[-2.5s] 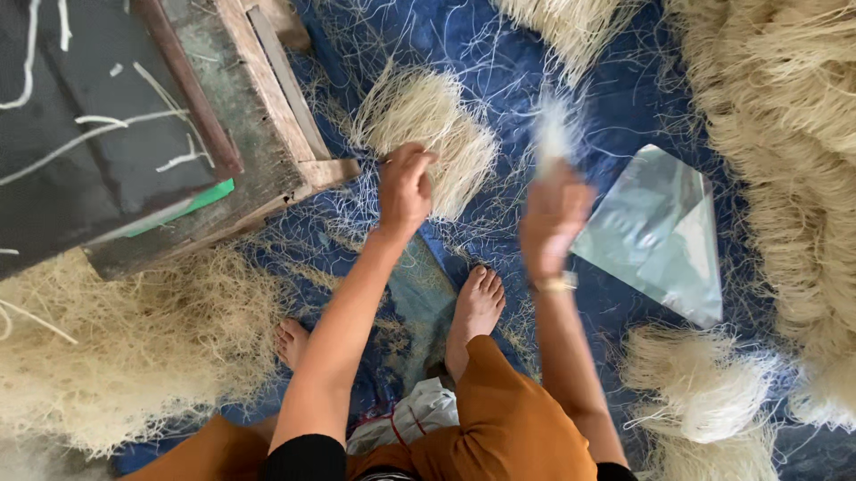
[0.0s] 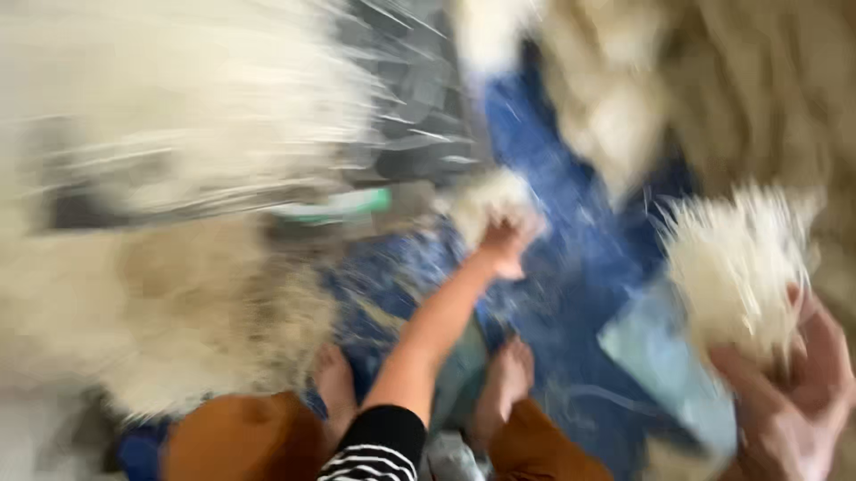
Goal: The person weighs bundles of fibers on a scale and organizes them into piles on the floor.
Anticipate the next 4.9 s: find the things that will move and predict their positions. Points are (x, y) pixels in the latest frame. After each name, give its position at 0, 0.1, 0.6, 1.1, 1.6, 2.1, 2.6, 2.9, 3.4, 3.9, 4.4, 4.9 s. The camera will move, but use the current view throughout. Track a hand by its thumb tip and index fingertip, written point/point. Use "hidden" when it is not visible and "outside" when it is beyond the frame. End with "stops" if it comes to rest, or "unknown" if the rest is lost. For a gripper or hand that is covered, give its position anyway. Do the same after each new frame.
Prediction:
handful of pale fibers: (738, 274) (739, 278) (748, 319) hidden outside outside outside outside outside hidden hidden hidden
left hand: (523, 280)/(541, 210) (527, 280)/(546, 227) (345, 433)/(362, 399) outside outside outside outside outside (27, 47)/(9, 25) outside outside outside
right hand: (711, 350)/(784, 292) (712, 368)/(792, 302) unknown

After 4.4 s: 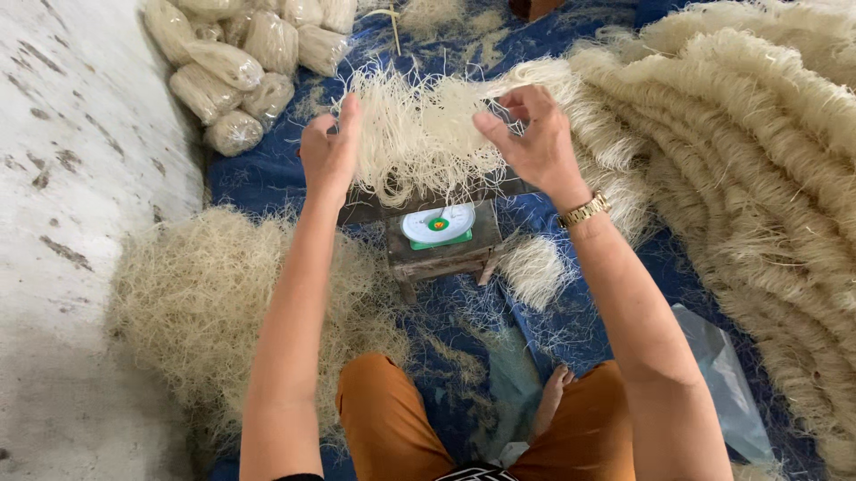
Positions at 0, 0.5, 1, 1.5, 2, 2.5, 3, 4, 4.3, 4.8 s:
thin tuft of pale fibers: hidden hidden hidden (551, 284) (562, 285) (568, 279) (706, 212) (493, 125) (501, 125) hidden
left hand: (351, 100)/(340, 123) (320, 179)/(297, 173) (512, 321)/(517, 316) (532, 298)/(540, 291) (534, 294)/(559, 258) (552, 299)/(561, 258) (559, 314)/(571, 264) (462, 334)/(466, 302) (468, 332)/(474, 299) (483, 334)/(490, 331)
right hand: (481, 127)/(502, 113) (569, 161)/(591, 148) (538, 324)/(558, 313) (537, 306)/(554, 283) (551, 307)/(568, 288) (575, 296)/(572, 288) (736, 246)/(743, 236) (508, 148)/(507, 136) (519, 136)/(518, 123) (564, 274)/(567, 270)

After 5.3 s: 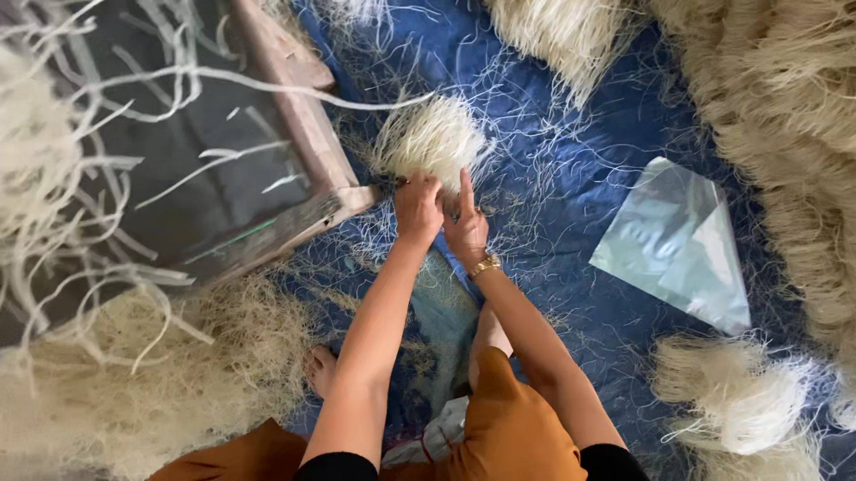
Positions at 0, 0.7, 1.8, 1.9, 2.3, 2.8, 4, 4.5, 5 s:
large bundle of pale fibers: (33, 160) (33, 160) (33, 160) (33, 160) (33, 160) (33, 160) outside (56, 130) (644, 361)
thin tuft of pale fibers: hidden (500, 158) outside outside outside hidden hidden hidden hidden
left hand: (440, 194)/(442, 190) (456, 185)/(466, 169) (358, 389)/(371, 331) (362, 386)/(372, 331) (389, 365)/(389, 329) (354, 454)/(366, 392) outside outside (537, 270)/(546, 269)
right hand: (442, 210)/(466, 162) (530, 178)/(529, 161) (227, 51)/outside (233, 46)/outside outside outside (6, 4)/outside (50, 303)/(87, 215) outside

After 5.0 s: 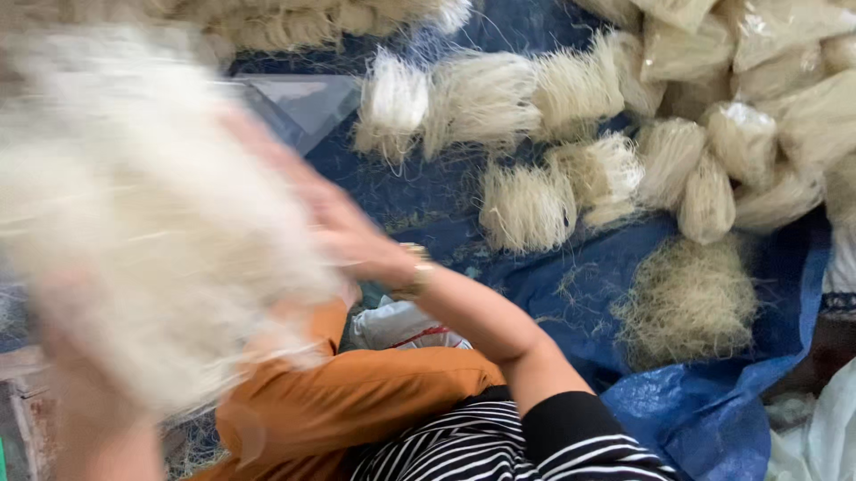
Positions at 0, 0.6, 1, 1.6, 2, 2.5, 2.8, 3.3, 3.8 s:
large bundle of pale fibers: (154, 220) (403, 224) (425, 237) (438, 233) (451, 201) stops
left hand: (56, 278)/(37, 275) (396, 251)/(332, 242) (419, 247)/(419, 256) (441, 245)/(437, 252) (436, 245)/(411, 257) (177, 294)/(170, 282) (155, 338)/(132, 333) (151, 311)/(117, 338) outside
right hand: (269, 247)/(238, 170) (452, 204)/(408, 188) (427, 200)/(395, 195) (420, 187)/(401, 194) (426, 170)/(411, 165) (265, 266)/(245, 254) (183, 301)/(165, 253) (111, 328)/(103, 264) (188, 257)/(179, 222)

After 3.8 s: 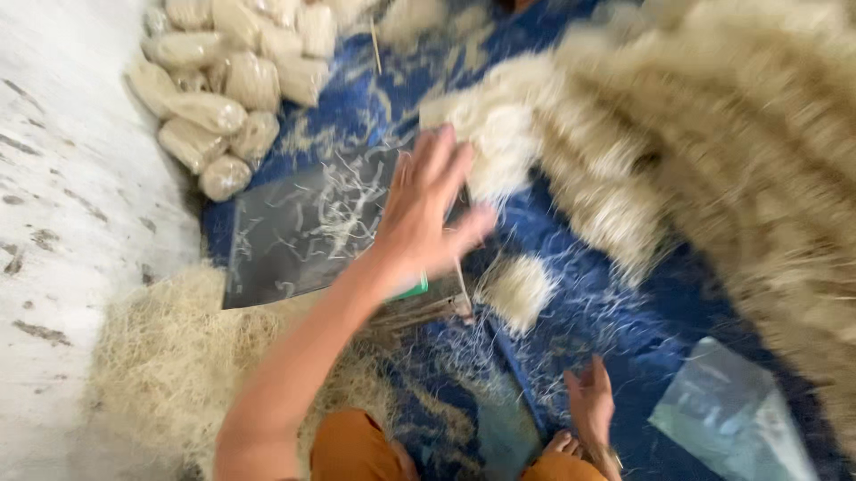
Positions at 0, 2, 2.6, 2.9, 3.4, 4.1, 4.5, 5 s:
small bundle of pale fibers: (516, 290) (516, 290) (516, 290) (516, 290) (515, 291) (530, 295) (536, 295) (548, 302)
left hand: (496, 223)/(467, 141) (160, 395)/(91, 419) (55, 427)/(44, 414) (403, 360)/(419, 356) (495, 340)/(490, 311) (520, 321)/(518, 319) (516, 324)/(514, 325) (530, 323)/(516, 275)
right hand: (567, 370)/(596, 352) (195, 367)/(185, 352) (278, 468)/(256, 441) (518, 358)/(516, 336) (495, 323)/(550, 304) (534, 330)/(570, 299) (545, 322)/(582, 301) (552, 335)/(565, 309)

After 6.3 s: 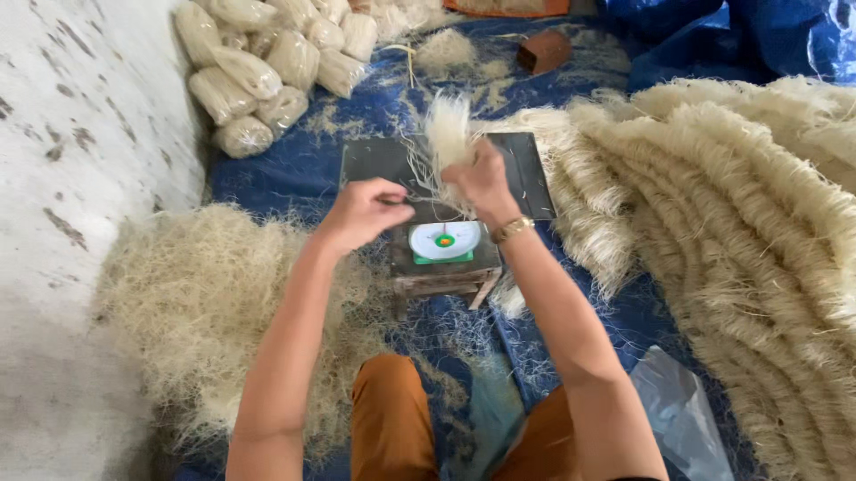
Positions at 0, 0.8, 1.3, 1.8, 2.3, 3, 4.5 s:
small bundle of pale fibers: (448, 140) (447, 163) (445, 169) (439, 173) (439, 176) (445, 169) (445, 169)
left hand: (417, 223)/(410, 201) (446, 176)/(417, 171) (409, 177)/(378, 180) (411, 156)/(387, 164) (399, 167)/(379, 169) (315, 194)/(297, 186) (239, 321)/(169, 280)
right hand: (444, 180)/(458, 157) (456, 180)/(484, 141) (478, 184)/(505, 147) (468, 170)/(494, 143) (480, 171)/(499, 145) (520, 188)/(520, 168) (226, 275)/(204, 265)

